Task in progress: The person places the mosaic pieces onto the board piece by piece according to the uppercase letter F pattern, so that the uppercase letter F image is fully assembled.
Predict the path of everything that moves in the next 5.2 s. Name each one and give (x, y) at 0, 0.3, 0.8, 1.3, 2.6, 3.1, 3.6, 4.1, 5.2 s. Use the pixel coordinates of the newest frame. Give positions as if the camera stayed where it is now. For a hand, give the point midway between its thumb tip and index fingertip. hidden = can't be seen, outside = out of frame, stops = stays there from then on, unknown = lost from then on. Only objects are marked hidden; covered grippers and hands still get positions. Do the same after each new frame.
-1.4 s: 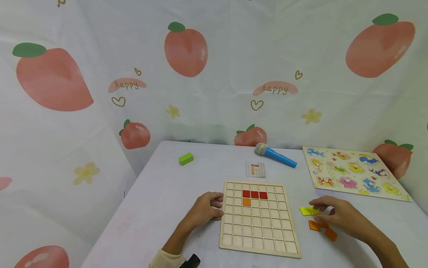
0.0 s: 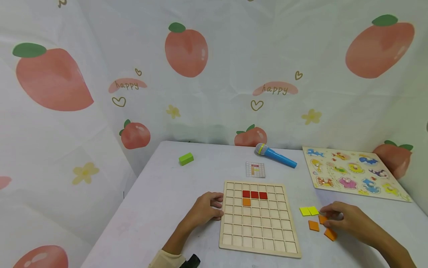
orange square mosaic tile: (323, 220) (323, 220) (323, 219) (311, 214) (269, 205) (258, 205) (250, 207) (247, 210) (247, 211)
right hand: (321, 219) (322, 221) (320, 221) (309, 215) (266, 208) (255, 208) (247, 211) (243, 213) (254, 211)

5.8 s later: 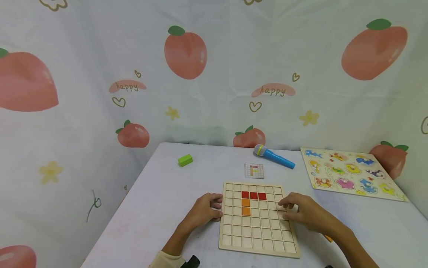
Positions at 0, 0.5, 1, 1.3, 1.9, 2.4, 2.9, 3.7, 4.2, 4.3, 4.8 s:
orange square mosaic tile: (312, 226) (312, 226) (312, 226) (312, 226) (312, 225) (311, 224) (301, 220) (278, 218) (264, 216) (261, 216) (251, 217)
right hand: (279, 214) (298, 218) (310, 224) (312, 225) (312, 226) (310, 227) (301, 224) (274, 222) (260, 220) (258, 219) (247, 222)

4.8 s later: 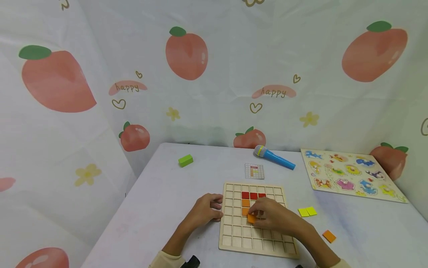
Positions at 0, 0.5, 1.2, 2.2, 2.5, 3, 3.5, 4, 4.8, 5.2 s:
right hand: (248, 223) (244, 223) (244, 225) (266, 221) (278, 222) (299, 221) (314, 225) (321, 231) (327, 237) (327, 239)

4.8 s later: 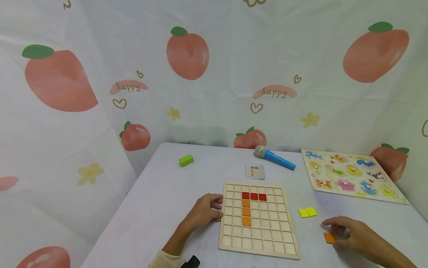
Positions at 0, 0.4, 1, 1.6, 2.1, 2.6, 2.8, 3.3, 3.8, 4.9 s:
orange square mosaic tile: (330, 237) (329, 236) (315, 229) (294, 224) (279, 223) (265, 224) (259, 225) (249, 227) (247, 230) (247, 232)
right hand: (327, 237) (327, 239) (313, 232) (291, 228) (275, 227) (260, 229) (255, 229) (244, 232) (243, 234) (260, 228)

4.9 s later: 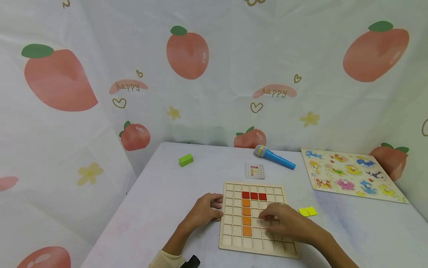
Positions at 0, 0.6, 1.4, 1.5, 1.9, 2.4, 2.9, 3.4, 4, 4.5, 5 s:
yellow square mosaic tile: (304, 212) (304, 212) (304, 212) (304, 212) (304, 212) (305, 213) (305, 213) (297, 210) (279, 207) (268, 208) (261, 210)
right hand: (260, 228) (282, 218) (297, 213) (299, 213) (301, 213) (303, 214) (303, 214) (295, 213) (275, 210) (265, 210) (257, 213)

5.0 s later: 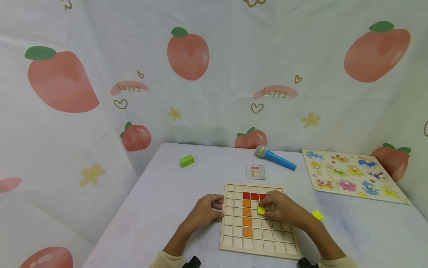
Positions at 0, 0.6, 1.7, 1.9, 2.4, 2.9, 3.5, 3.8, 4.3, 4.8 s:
right hand: (258, 214) (254, 215) (255, 214) (258, 213) (276, 213) (293, 213) (307, 213) (312, 215) (316, 217) (317, 218)

